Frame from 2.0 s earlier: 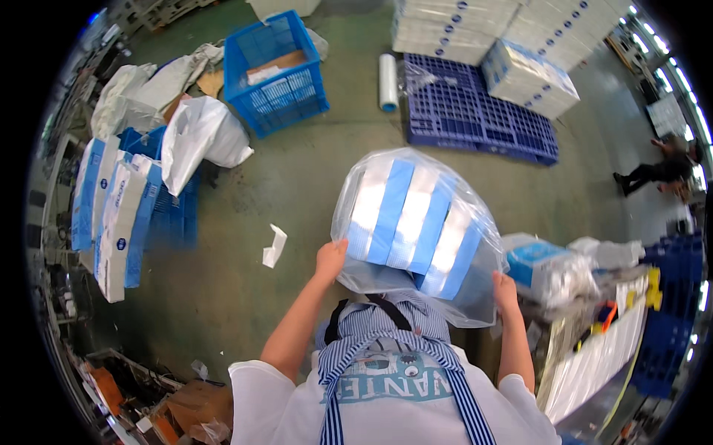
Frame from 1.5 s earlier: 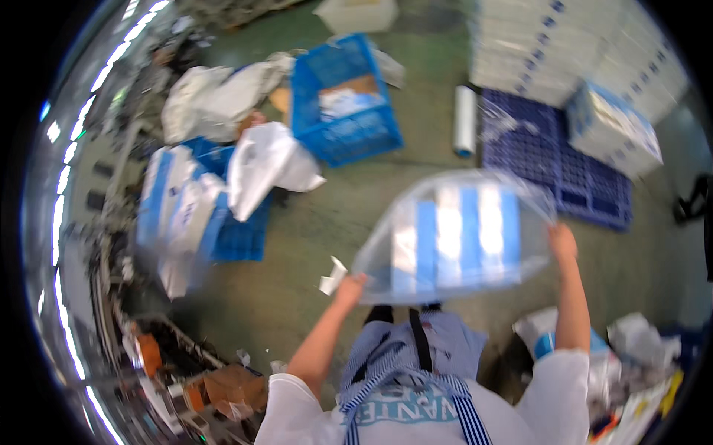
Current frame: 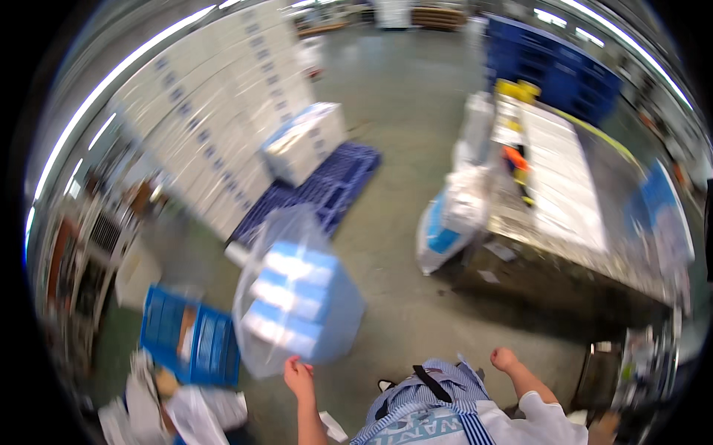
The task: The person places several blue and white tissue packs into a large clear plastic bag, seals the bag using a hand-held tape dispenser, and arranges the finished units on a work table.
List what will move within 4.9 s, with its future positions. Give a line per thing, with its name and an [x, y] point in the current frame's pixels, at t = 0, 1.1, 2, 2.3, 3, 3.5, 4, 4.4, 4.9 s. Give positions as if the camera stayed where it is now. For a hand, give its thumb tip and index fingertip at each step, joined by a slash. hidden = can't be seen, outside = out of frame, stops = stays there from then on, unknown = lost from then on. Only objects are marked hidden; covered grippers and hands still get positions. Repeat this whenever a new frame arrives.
blue and white Manhua tissue pack: [664, 217] [664, 217] [663, 217] [639, 218] [627, 225] [622, 268] [629, 253] [612, 230] [628, 225]
left hand: [299, 365]/[299, 358] [611, 276]/[608, 275] [661, 218]/[656, 227] [646, 214]/[643, 225] [626, 233]/[626, 237] [620, 284]/[618, 291] [613, 282]/[615, 292] [594, 287]/[595, 292] [588, 297]/[585, 302]
right hand: [493, 356]/[494, 357] [610, 325]/[607, 327] [687, 243]/[685, 239] [670, 245]/[668, 246] [658, 257]/[654, 262] [641, 310]/[636, 314] [664, 269]/[659, 270] [652, 231]/[647, 219] [655, 220]/[655, 207]

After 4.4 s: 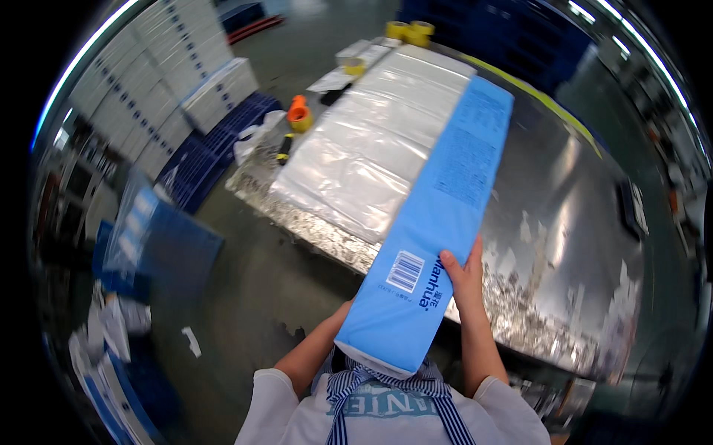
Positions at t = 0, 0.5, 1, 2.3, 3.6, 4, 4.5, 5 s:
clear plastic bag of three tissue packs: [162, 239] [162, 239] [162, 239] [151, 233] [138, 225] stops
blue and white Manhua tissue pack: [435, 222] [444, 223] [448, 160] stops
orange and blue tape dispenser: [299, 113] [299, 113] [299, 113] [155, 195] [136, 225] [128, 214] [129, 224] [126, 223]
left hand: [364, 294]/[378, 301] [347, 302]/[351, 307] [246, 264]/[252, 266] [145, 256]/[141, 252] [119, 221]/[120, 221] [135, 237]/[139, 232] [126, 236]/[128, 238] [126, 217]/[128, 219]
right hand: [444, 252]/[471, 225] [474, 233]/[499, 206] [293, 125]/[302, 116] [165, 201]/[164, 191] [142, 223]/[141, 224] [135, 213]/[132, 214] [131, 230]/[134, 226] [128, 229]/[131, 226]

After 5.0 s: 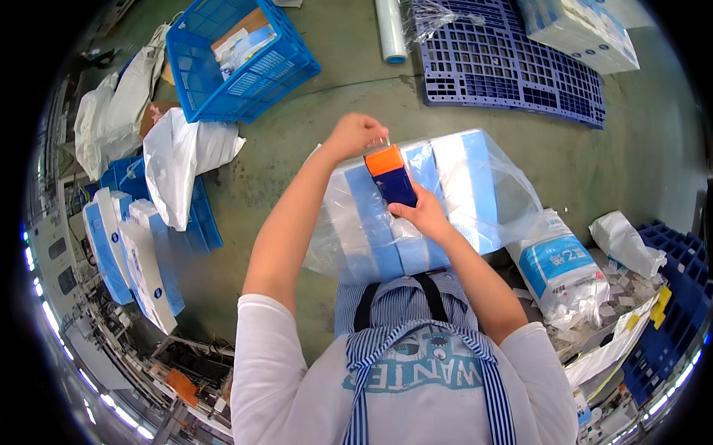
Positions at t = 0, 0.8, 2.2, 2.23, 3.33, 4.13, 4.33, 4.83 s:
clear plastic bag of three tissue packs: [418, 206] [418, 206] [418, 206] [418, 206] [418, 206] [418, 206] [402, 211] [391, 210]
orange and blue tape dispenser: [391, 178] [414, 205] [438, 310] [436, 305] [498, 317] [386, 123] [380, 126] [417, 148]
left hand: [386, 133]/[383, 136] [378, 235]/[376, 233] [401, 236]/[412, 241] [402, 238]/[412, 242] [346, 249]/[342, 233] [310, 277]/[291, 270] [317, 247]/[307, 240] [289, 224]/[292, 225]
right hand: [392, 208]/[398, 190] [414, 211]/[414, 217] [434, 314]/[434, 317] [432, 308]/[431, 312] [493, 318]/[494, 321] [389, 167]/[396, 158] [386, 156]/[392, 150] [420, 176]/[420, 165]

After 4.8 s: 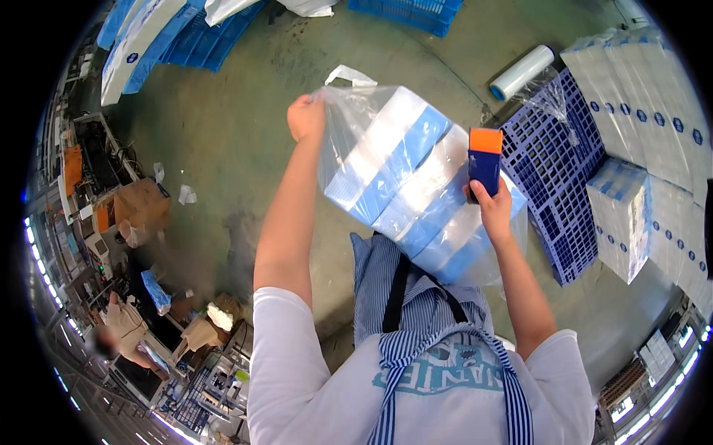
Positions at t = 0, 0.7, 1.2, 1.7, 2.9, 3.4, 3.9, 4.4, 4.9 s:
orange and blue tape dispenser: [483, 162] [407, 140] [424, 135] [402, 148] [448, 229] [364, 149] [380, 156] [424, 169] [414, 159]
left hand: [318, 102]/[317, 106] [390, 179]/[392, 164] [390, 149]/[391, 144] [373, 137]/[376, 127] [399, 165]/[405, 161] [422, 200]/[426, 187] [344, 129]/[349, 125] [374, 113]/[367, 116] [381, 172]/[379, 168]
right hand: [471, 182]/[475, 176] [389, 176]/[419, 155] [411, 169]/[425, 152] [382, 182]/[406, 168] [462, 224]/[452, 219] [378, 172]/[377, 160] [392, 182]/[392, 168] [431, 190]/[442, 190] [420, 174]/[439, 183]

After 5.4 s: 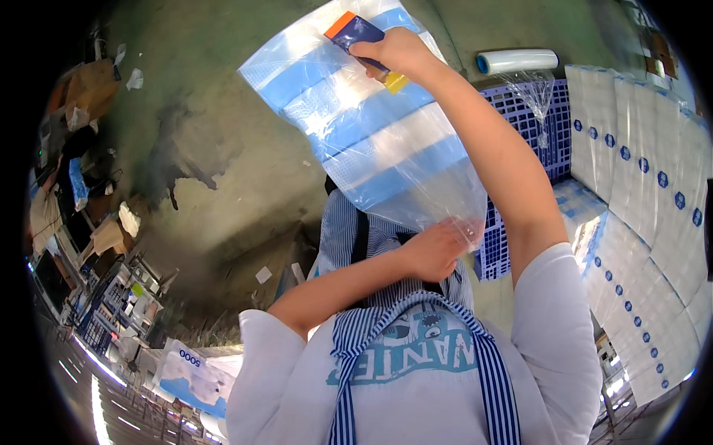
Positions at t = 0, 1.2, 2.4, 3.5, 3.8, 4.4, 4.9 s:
clear plastic bag of three tissue packs: [362, 117] [349, 90] [352, 93] [358, 89] [358, 89] [366, 91] [376, 94]
orange and blue tape dispenser: [363, 47] [367, 47] [449, 213] [390, 172] [363, 146] [382, 169] [414, 215]
left hand: [452, 257]/[478, 226] [386, 110]/[371, 126] [409, 175]/[426, 162] [268, 7]/[273, 10] [299, 26]/[293, 30] [348, 31]/[316, 17] [395, 160]/[410, 142]
right hand: [356, 53]/[371, 71] [358, 57]/[374, 69] [442, 206]/[446, 220] [395, 214]/[412, 198] [361, 180]/[383, 170] [387, 212]/[402, 203] [409, 234]/[420, 242]

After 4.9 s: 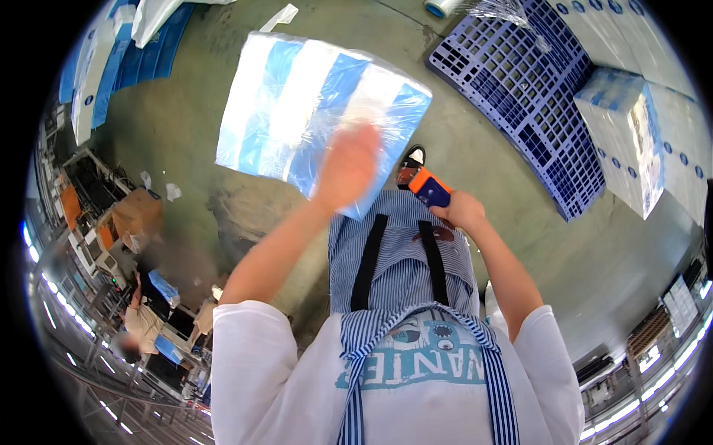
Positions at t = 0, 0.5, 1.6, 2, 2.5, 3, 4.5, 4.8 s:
orange and blue tape dispenser: [431, 191] [452, 194] [411, 213] [349, 219] [302, 203] [311, 170] [308, 223] [294, 227]
left hand: [363, 157]/[365, 134] [417, 186]/[415, 175] [389, 174]/[397, 172] [317, 181]/[327, 186] [294, 145]/[300, 148] [410, 34]/[408, 33] [322, 203]/[347, 200] [300, 164]/[323, 166]
right hand: [434, 212]/[452, 215] [447, 195]/[453, 205] [420, 258]/[418, 236] [363, 262]/[363, 238] [299, 249]/[309, 231] [286, 200]/[292, 195] [293, 229]/[294, 240] [301, 221]/[300, 222]

